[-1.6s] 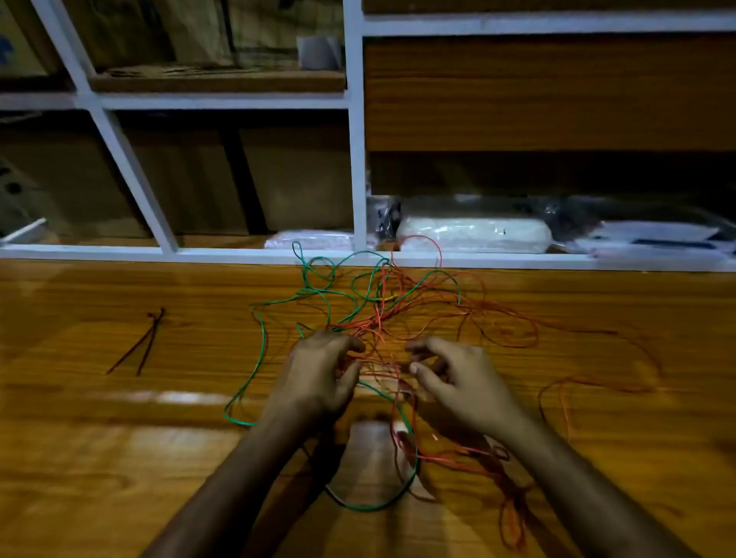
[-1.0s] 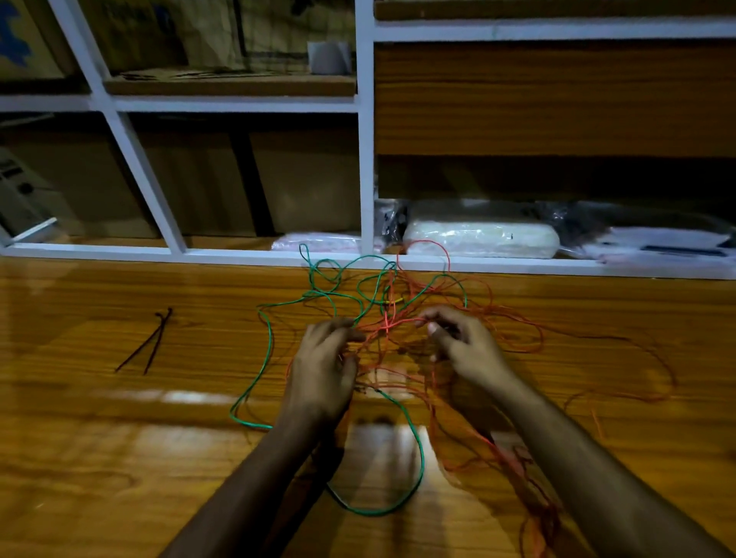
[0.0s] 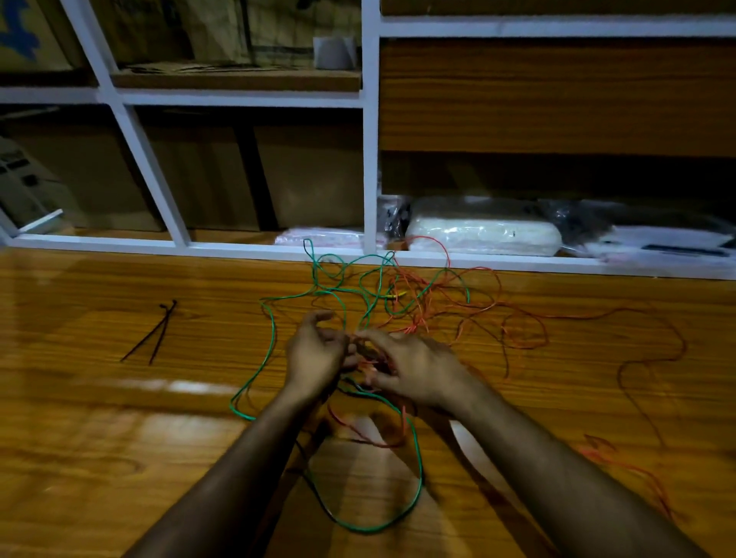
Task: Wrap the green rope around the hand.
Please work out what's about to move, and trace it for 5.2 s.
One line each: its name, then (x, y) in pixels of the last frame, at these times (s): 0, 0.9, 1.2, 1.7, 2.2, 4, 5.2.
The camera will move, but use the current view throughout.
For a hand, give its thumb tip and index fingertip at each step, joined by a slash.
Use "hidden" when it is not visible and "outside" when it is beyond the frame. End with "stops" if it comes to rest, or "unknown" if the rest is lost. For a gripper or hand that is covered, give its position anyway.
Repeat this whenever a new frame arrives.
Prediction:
green rope: (345, 316) (345, 298) (357, 290) (371, 312) (349, 319) (343, 296) (337, 287)
red rope: (437, 311) (531, 336) (520, 340) (520, 340) (520, 340) (540, 349) (568, 316)
left hand: (343, 337)/(337, 318) (349, 313)/(348, 304) (363, 321)/(369, 305) (385, 315)/(379, 328) (356, 331)/(365, 328) (388, 322)/(389, 316) (359, 268)/(371, 274)
right hand: (369, 377)/(360, 332) (451, 312)/(451, 314) (409, 332)/(418, 327) (375, 345)/(385, 356) (404, 298)/(402, 293) (402, 328)/(402, 298) (471, 300)/(475, 295)

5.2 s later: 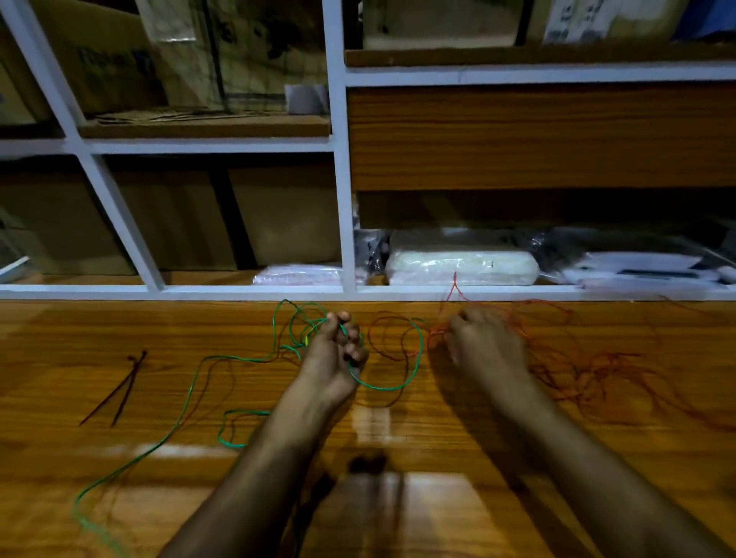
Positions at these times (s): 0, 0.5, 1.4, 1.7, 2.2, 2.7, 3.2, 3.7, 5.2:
green rope: (313, 334) (316, 354) (363, 308) (347, 309) (348, 324) (352, 317) (345, 384) (350, 374) (352, 329)
red rope: (546, 362) (571, 393) stops
left hand: (335, 312)/(347, 319) (354, 361)/(356, 388) (359, 313)/(374, 314) (345, 306)/(369, 305) (326, 292)/(393, 309) (366, 321)/(409, 305) (334, 305)/(364, 280) (327, 310)/(362, 298) (336, 283)/(354, 290)
right hand: (452, 338)/(455, 333) (430, 302)/(409, 313) (435, 301)/(427, 305) (387, 307)/(384, 272) (393, 317)/(378, 299) (387, 322)/(376, 313) (376, 401)/(365, 386) (379, 356)/(382, 374) (350, 355)/(340, 368)

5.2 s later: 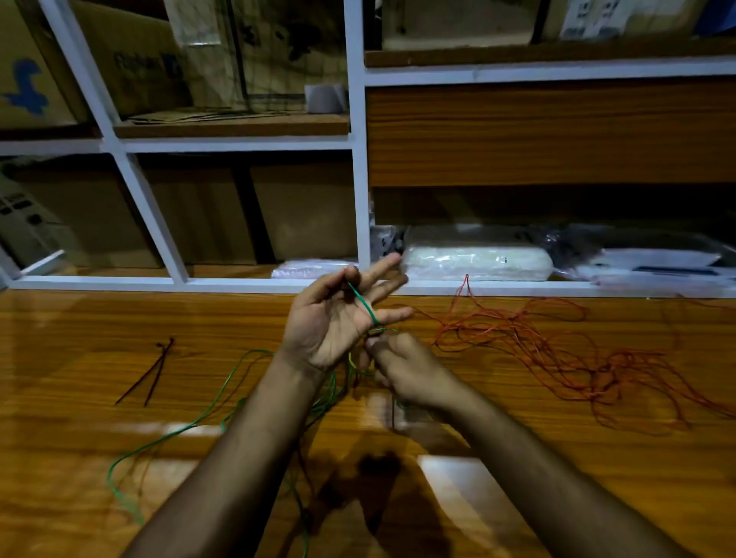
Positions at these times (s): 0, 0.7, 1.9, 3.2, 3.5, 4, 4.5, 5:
green rope: (370, 316) (398, 393) (395, 360) (424, 392) (390, 375) (377, 362) (401, 360) (373, 332)
left hand: (357, 272)/(374, 278) (355, 295)/(382, 300) (298, 257)/(324, 241) (387, 336)/(416, 350) (386, 312)/(429, 314) (332, 283)/(364, 267) (371, 307)/(405, 309) (364, 284)/(400, 280)
right hand: (368, 342)/(359, 353) (436, 288)/(438, 299) (410, 386)/(398, 390) (436, 245)/(426, 242) (418, 267)/(416, 269) (402, 393)/(385, 374) (388, 306)/(397, 296) (391, 320)/(390, 337)

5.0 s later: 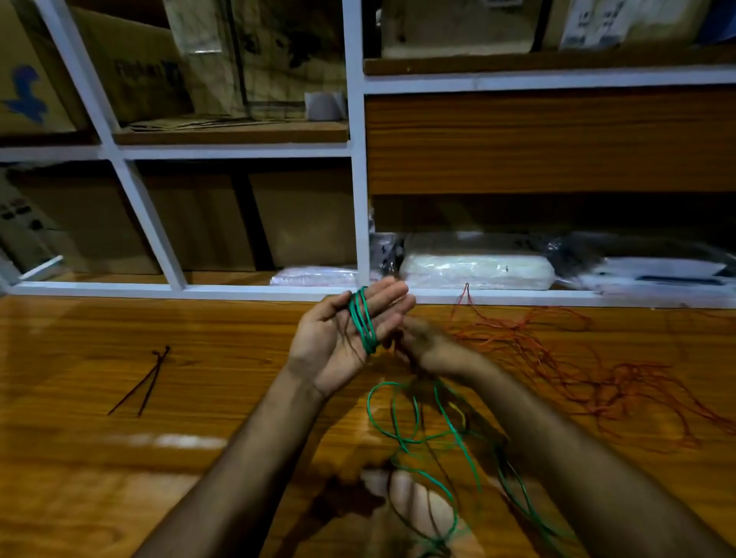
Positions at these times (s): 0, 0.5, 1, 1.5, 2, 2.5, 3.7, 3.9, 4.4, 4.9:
green rope: (370, 343) (371, 344) (374, 339) (367, 349) (367, 343) (376, 338) (381, 326) (362, 316) (378, 343) (396, 325)
left hand: (361, 294)/(398, 289) (330, 289)/(361, 279) (375, 310)/(388, 325) (324, 288)/(321, 294) (368, 312)/(377, 333) (340, 293)/(341, 302) (350, 288)/(344, 300) (331, 278)/(334, 286) (344, 295)/(356, 313) (378, 325)/(366, 353)
right hand: (389, 330)/(389, 347) (387, 358)/(389, 360) (380, 280)/(383, 282) (361, 371)/(354, 375) (383, 288)/(382, 291) (382, 378)/(376, 377) (399, 345)/(387, 324) (388, 376)/(381, 355) (391, 353)/(392, 351) (417, 303)/(414, 298)

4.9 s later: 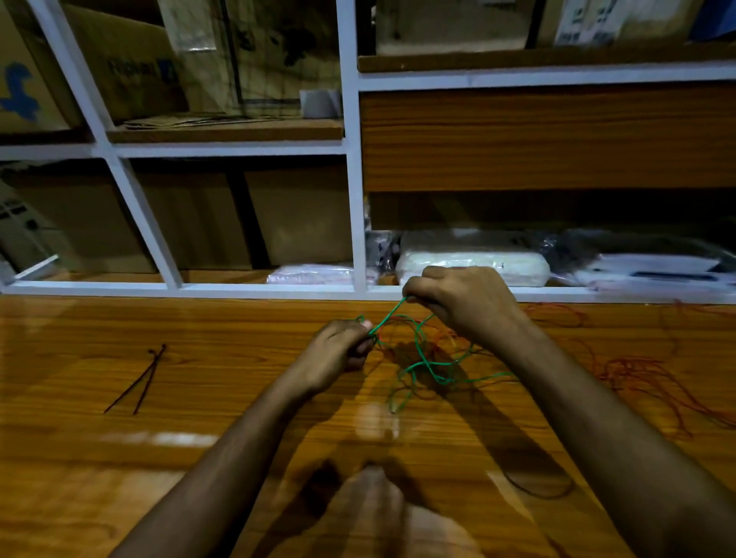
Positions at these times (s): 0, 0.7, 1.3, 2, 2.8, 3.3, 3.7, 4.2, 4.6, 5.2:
green rope: (391, 322) (347, 292) (351, 333) (388, 318) (378, 334) (349, 324) (303, 314) (335, 297) (356, 319) (348, 307)
left hand: (373, 322)/(361, 349) (304, 256)/(299, 271) (342, 292)/(351, 318) (366, 291)/(368, 318) (370, 298)/(381, 316) (321, 276)/(322, 286) (283, 275)/(275, 283) (309, 262)/(302, 271) (333, 279)/(330, 289) (325, 275)/(326, 282)
right hand: (412, 300)/(408, 295) (389, 339)/(381, 345) (389, 361)/(399, 374) (391, 308)/(389, 325) (377, 277)/(379, 283) (367, 378)/(352, 371) (443, 334)/(442, 337) (411, 331)/(410, 323) (371, 308)/(366, 292) (369, 356)/(366, 361)

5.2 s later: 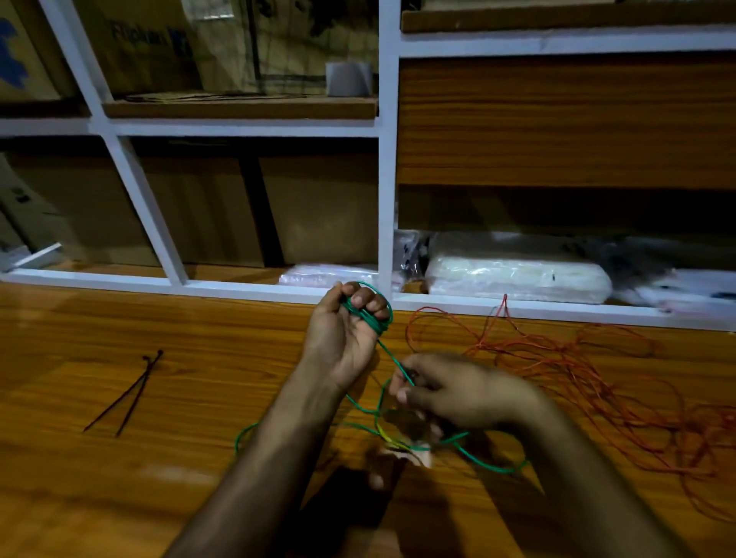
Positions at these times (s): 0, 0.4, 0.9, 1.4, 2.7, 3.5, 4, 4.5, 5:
green rope: (374, 324) (390, 339) (420, 355) (393, 341) (412, 363) (393, 347) (373, 331) (405, 358) (394, 350)
left hand: (348, 283)/(349, 293) (374, 299)/(387, 316) (425, 318)/(431, 341) (371, 292)/(366, 303) (410, 329)/(423, 347) (388, 299)/(392, 319) (361, 291)/(378, 303) (413, 319)/(440, 340) (382, 299)/(393, 310)
right hand: (398, 388)/(394, 395) (427, 344)/(423, 337) (432, 311)/(431, 311) (406, 380)/(398, 381) (433, 330)/(424, 319) (418, 340)/(412, 356) (408, 426)/(396, 402) (423, 336)/(418, 328) (418, 360)/(412, 367)

